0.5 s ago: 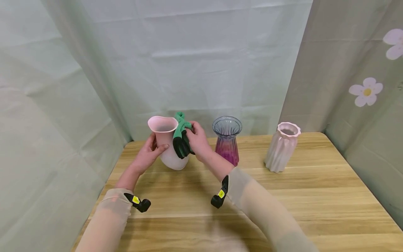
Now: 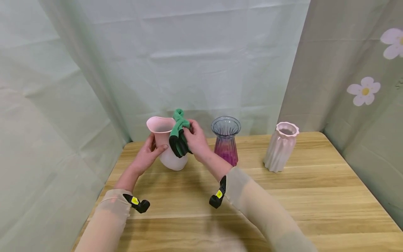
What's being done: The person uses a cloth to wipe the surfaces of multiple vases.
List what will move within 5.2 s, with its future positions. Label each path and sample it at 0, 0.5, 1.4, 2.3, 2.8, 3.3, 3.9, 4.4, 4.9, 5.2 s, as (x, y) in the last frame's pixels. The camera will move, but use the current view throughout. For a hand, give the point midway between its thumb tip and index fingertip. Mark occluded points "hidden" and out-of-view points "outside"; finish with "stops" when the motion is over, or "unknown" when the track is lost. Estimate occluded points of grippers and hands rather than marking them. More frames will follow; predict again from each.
green and black cloth: (179, 134) (178, 142) (186, 156) (178, 135) (177, 137) (180, 147) (187, 159) (182, 150) (179, 132) (181, 132)
right hand: (175, 125) (174, 134) (183, 147) (175, 126) (172, 128) (176, 138) (183, 150) (179, 142) (176, 124) (178, 124)

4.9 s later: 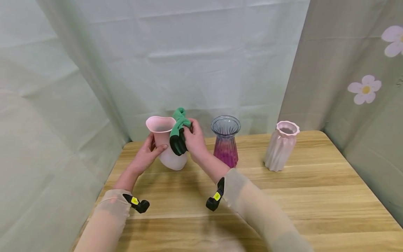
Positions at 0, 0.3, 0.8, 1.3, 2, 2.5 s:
green and black cloth: (179, 132) (180, 132) (187, 133) (209, 151) (232, 196) (236, 203)
right hand: (176, 123) (178, 124) (186, 126) (206, 145) (225, 185) (218, 201)

